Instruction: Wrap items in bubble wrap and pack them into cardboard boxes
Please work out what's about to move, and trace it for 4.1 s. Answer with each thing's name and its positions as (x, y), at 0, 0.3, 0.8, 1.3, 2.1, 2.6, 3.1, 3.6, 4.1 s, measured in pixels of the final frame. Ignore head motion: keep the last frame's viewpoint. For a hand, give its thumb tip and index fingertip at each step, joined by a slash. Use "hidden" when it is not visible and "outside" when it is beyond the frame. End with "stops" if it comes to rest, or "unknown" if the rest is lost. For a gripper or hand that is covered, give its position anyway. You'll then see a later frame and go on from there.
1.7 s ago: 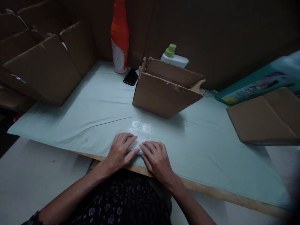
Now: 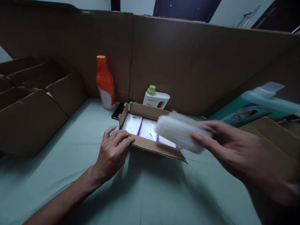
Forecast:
cardboard box with white and purple packs: (150, 133) (147, 139) (147, 139) (147, 139) (147, 139) (147, 139) (147, 139) (147, 139) (154, 133)
long bubble wrap strip: (149, 148) (158, 125) (121, 178) (147, 187) (193, 175) (169, 121) (151, 121) (152, 125) (71, 94)
left hand: (126, 143)/(135, 141) (123, 147)/(129, 138) (128, 223)/(127, 182) (100, 186)/(99, 170) (126, 191)/(128, 178) (138, 115)/(134, 110) (134, 113)/(132, 114) (147, 114)/(138, 118) (128, 135)/(127, 120)

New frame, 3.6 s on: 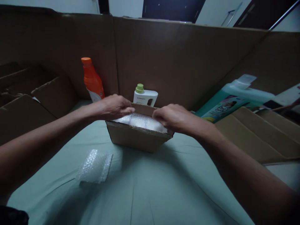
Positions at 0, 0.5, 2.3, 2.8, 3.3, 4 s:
cardboard box with white and purple packs: (140, 131) (141, 128) hidden (65, 100) stops
cardboard box with red snack packets: (260, 134) (260, 134) (260, 134) (260, 134) (260, 134) (250, 177)
long bubble wrap strip: (142, 122) (61, 99) stops
small bubble wrap piece: (95, 167) (95, 167) (95, 167) (96, 196) (156, 123) (156, 123)
left hand: (133, 111)/(125, 115) (116, 132)/(116, 118) unknown
right hand: (158, 119)/(160, 123) (158, 142)/(162, 133) (93, 128)/(91, 127) (104, 174)/(103, 176) (179, 130)/(178, 127) (249, 176)/(241, 170)

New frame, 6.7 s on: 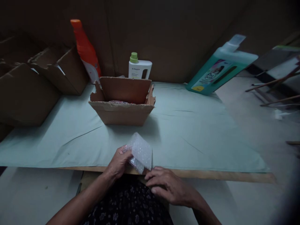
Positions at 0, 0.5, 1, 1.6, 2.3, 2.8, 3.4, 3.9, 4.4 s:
cardboard box with red snack packets: (123, 103) (123, 103) (123, 103) (123, 103) (123, 103) (123, 103) (128, 100) (127, 99) (131, 99)
small bubble wrap piece: (140, 153) (138, 160) (135, 148) (136, 150) (135, 152) (133, 161) (149, 98) (54, 88) (54, 88)
left hand: (138, 151)/(137, 153) (141, 169)/(143, 172) (125, 170)/(128, 164) (128, 157)/(132, 154) (127, 150)/(128, 144) (126, 156)/(124, 142) (107, 115)/(94, 95) (106, 117)/(93, 103) (117, 113)/(112, 102)
right hand: (154, 186)/(145, 184) (155, 179)/(146, 164) (142, 161)/(141, 152) (143, 160)/(141, 155) (138, 157)/(135, 152) (135, 161)/(132, 152) (143, 91)/(149, 95) unknown

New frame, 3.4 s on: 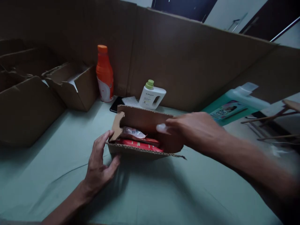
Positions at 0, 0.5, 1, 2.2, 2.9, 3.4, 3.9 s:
cardboard box with red snack packets: (144, 134) (142, 132) (144, 129) (29, 116) (24, 111) stops
small bubble wrap piece: (162, 129) (57, 102) stops
left hand: (117, 150)/(108, 130) (114, 151)/(103, 133) (127, 146)/(122, 129) (51, 146)/(12, 138) (89, 137)/(96, 134) (92, 131)/(96, 131) (101, 129)/(105, 128)

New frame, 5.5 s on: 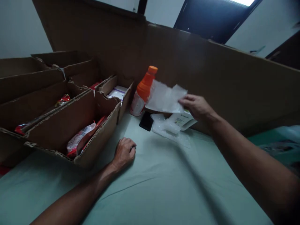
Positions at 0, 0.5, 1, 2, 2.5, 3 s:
long bubble wrap strip: (165, 98) (174, 131) stops
rolled bubble wrap piece: hidden hidden (85, 101) hidden hidden (87, 79)
right hand: (178, 98)/(181, 103) (125, 83)/(123, 85) (92, 85)/(91, 84) (166, 104)/(162, 102) (60, 89)/(67, 90) (98, 72)/(94, 68)

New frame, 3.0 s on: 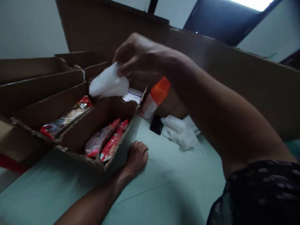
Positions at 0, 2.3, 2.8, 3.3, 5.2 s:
rolled bubble wrap piece: (109, 84) (178, 128) (178, 128) (178, 128) hidden
folded bubble wrap piece: hidden hidden hidden (162, 100) (168, 123)
right hand: (123, 78)/(119, 73) (174, 156)/(169, 155) stops

